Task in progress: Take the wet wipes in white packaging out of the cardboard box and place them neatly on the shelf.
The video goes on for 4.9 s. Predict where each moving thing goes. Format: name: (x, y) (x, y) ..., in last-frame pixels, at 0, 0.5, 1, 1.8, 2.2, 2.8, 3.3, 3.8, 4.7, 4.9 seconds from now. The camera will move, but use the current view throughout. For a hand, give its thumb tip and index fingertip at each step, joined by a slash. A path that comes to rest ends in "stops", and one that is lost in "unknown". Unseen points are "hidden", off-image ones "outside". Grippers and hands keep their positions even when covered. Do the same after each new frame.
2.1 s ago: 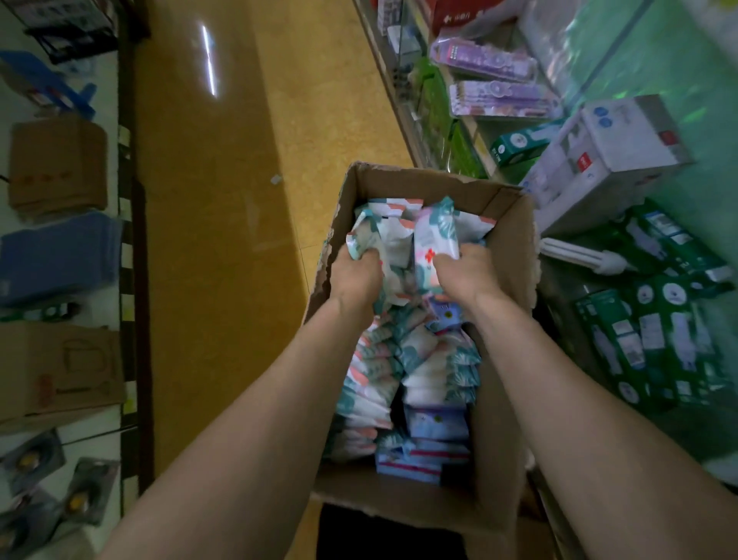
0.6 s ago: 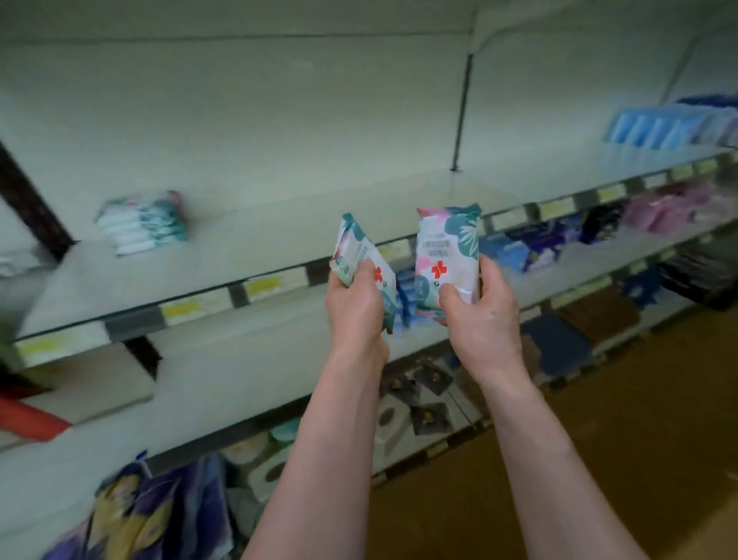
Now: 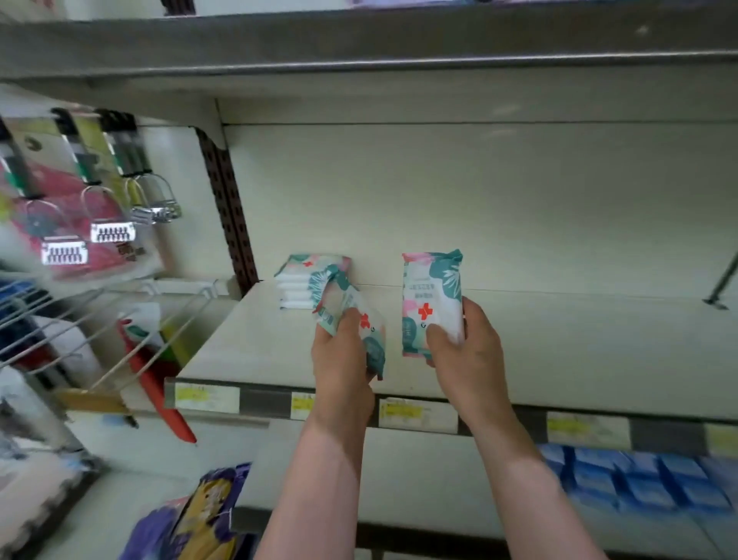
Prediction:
white and teal wet wipes pack: (432, 300) (358, 266) (325, 239) (318, 258) (312, 267) stops
white and teal wet wipes pack: (351, 314) (284, 291) (271, 248) (295, 235) (290, 231) (315, 236) (319, 250) (321, 252) (304, 250) (317, 250)
left hand: (358, 311)/(355, 301) (301, 290)/(296, 281) (281, 246)/(282, 247) (295, 237)/(291, 236) (287, 229)/(291, 228) (288, 236)/(289, 228) (285, 245)/(290, 243) (312, 245)/(299, 226) (345, 270)/(354, 246) (400, 297)/(400, 265)
right hand: (434, 326)/(435, 301) (370, 261)/(370, 272) (305, 259)/(304, 256) (333, 260)/(331, 276) (340, 226)/(346, 249) (333, 235)/(334, 244) (344, 247)/(347, 265) (331, 250)/(346, 238) (367, 271)/(369, 259) (419, 299)/(417, 287)

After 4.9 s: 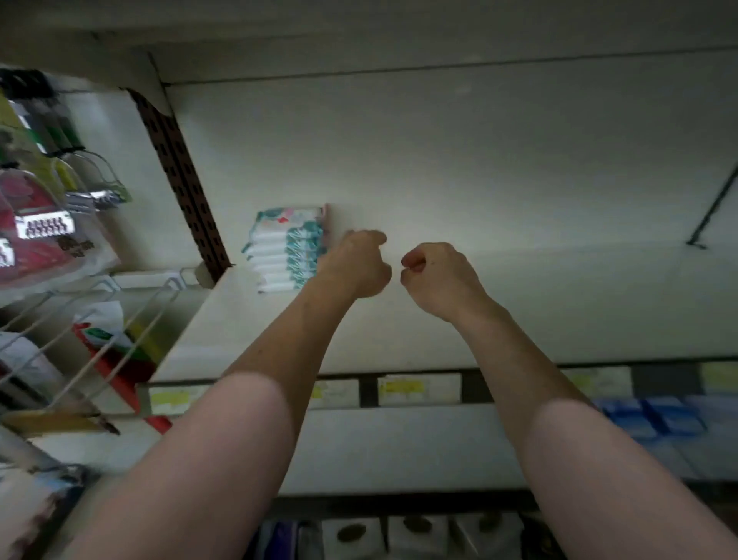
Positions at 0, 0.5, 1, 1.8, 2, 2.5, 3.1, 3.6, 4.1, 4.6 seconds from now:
left hand: (385, 266)/(382, 232) (578, 387)/(567, 339) outside unknown
right hand: (407, 267)/(403, 254) (634, 420)/(617, 401) unknown

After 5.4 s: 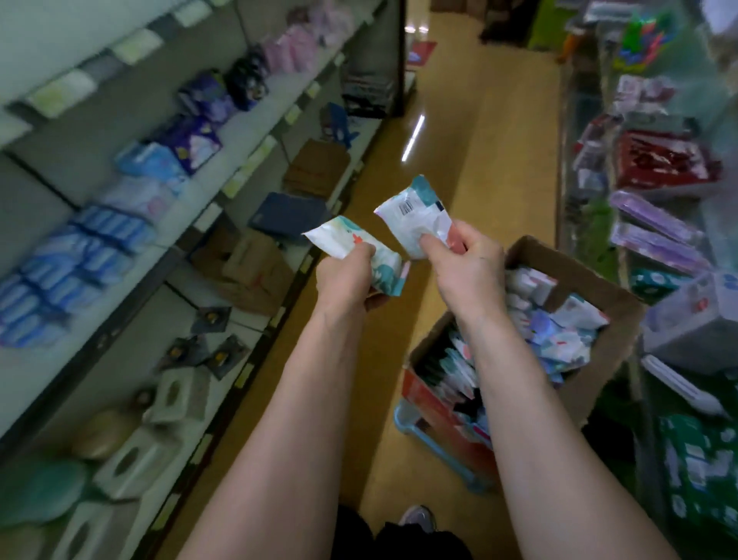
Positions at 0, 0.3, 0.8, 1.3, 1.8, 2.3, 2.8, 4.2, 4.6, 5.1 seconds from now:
white and teal wet wipes pack: (360, 251) (149, 275) outside outside hidden hidden hidden hidden hidden outside
white and teal wet wipes pack: (416, 217) (185, 223) outside outside hidden hidden hidden outside outside outside
left hand: (368, 244)/(352, 254) (149, 270)/(156, 277) outside outside unknown
right hand: (424, 231)/(419, 224) (197, 239)/(208, 207) outside outside unknown

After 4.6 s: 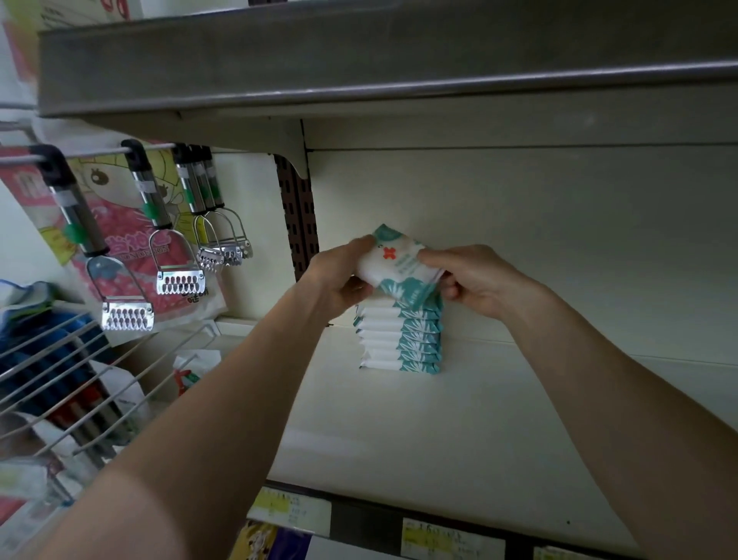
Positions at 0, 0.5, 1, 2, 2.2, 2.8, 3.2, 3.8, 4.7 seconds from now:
white and teal wet wipes pack: (399, 267) (400, 270) (398, 279) (419, 286) (419, 286) (419, 286) hidden hidden hidden
left hand: (376, 239)/(375, 253) (376, 256)/(361, 262) (379, 258)/(363, 275) (408, 259)/(389, 247) (478, 310)/(478, 302) outside unknown
right hand: (416, 258)/(419, 269) (434, 266)/(429, 275) (426, 258)/(428, 278) (463, 283)/(471, 305) (511, 328)/(507, 337) outside unknown

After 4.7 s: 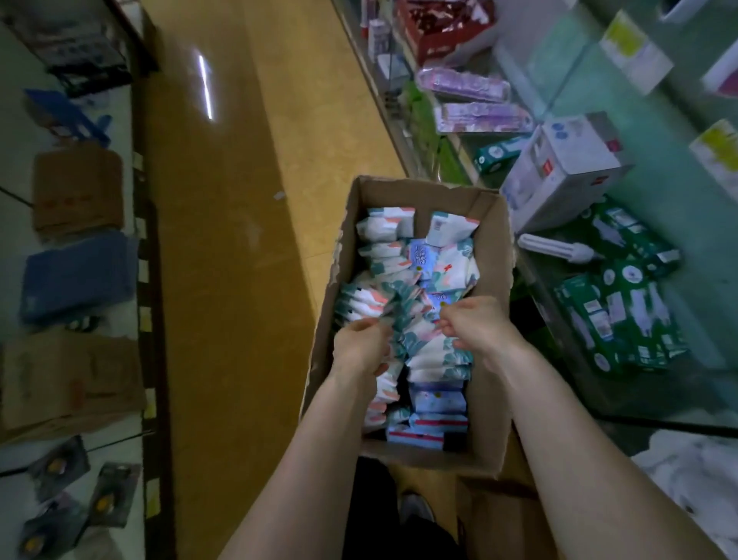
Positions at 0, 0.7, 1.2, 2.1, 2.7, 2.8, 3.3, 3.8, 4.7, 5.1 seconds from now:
white and teal wet wipes pack: (378, 229) (376, 220) (378, 237) (382, 247) (378, 252) (368, 256) (107, 437) hidden hidden hidden
white and teal wet wipes pack: (452, 266) (452, 266) (452, 266) (452, 266) (456, 245) (458, 241) (335, 277) hidden hidden hidden
left hand: (386, 327)/(385, 321) (383, 244)/(388, 246) (369, 222)/(390, 240) (377, 260)/(385, 257) (375, 265)/(368, 255) (367, 271)/(361, 258) (152, 445)/(126, 422) unknown
right hand: (444, 313)/(441, 325) (393, 234)/(396, 216) (394, 245)/(390, 238) (395, 275)/(396, 270) (456, 253)/(461, 246) (462, 249)/(470, 237) (340, 355)/(347, 317) unknown

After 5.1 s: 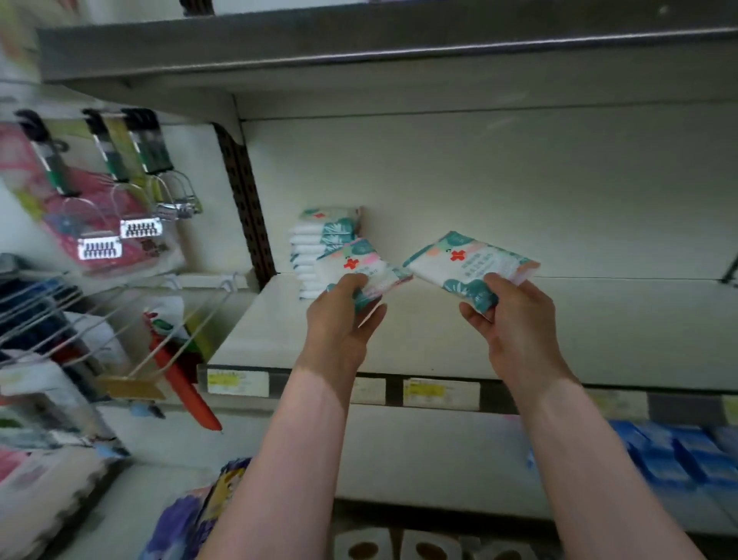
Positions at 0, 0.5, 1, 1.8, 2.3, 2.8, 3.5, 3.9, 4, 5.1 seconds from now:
white and teal wet wipes pack: (360, 270) (321, 193) (287, 167) (302, 163) (409, 212) (413, 271) (409, 277) (401, 272) stops
white and teal wet wipes pack: (470, 267) (362, 209) (312, 181) (315, 193) stops
left hand: (371, 281)/(363, 278) (334, 213)/(328, 211) (300, 189)/(291, 184) (310, 182)/(305, 176) (386, 209)/(386, 211) (390, 280)/(393, 290) (385, 286)/(389, 273) (362, 214)/(363, 184) (348, 229)/(348, 190) (382, 290)/(386, 280)
right hand: (484, 276)/(488, 264) (389, 217)/(382, 217) (344, 189)/(354, 201) (361, 171)/(372, 177) (425, 217)/(420, 219) (434, 269)/(428, 280) (422, 262)/(435, 267) (365, 202)/(359, 197) (351, 209)/(347, 200) (410, 291)/(409, 272)

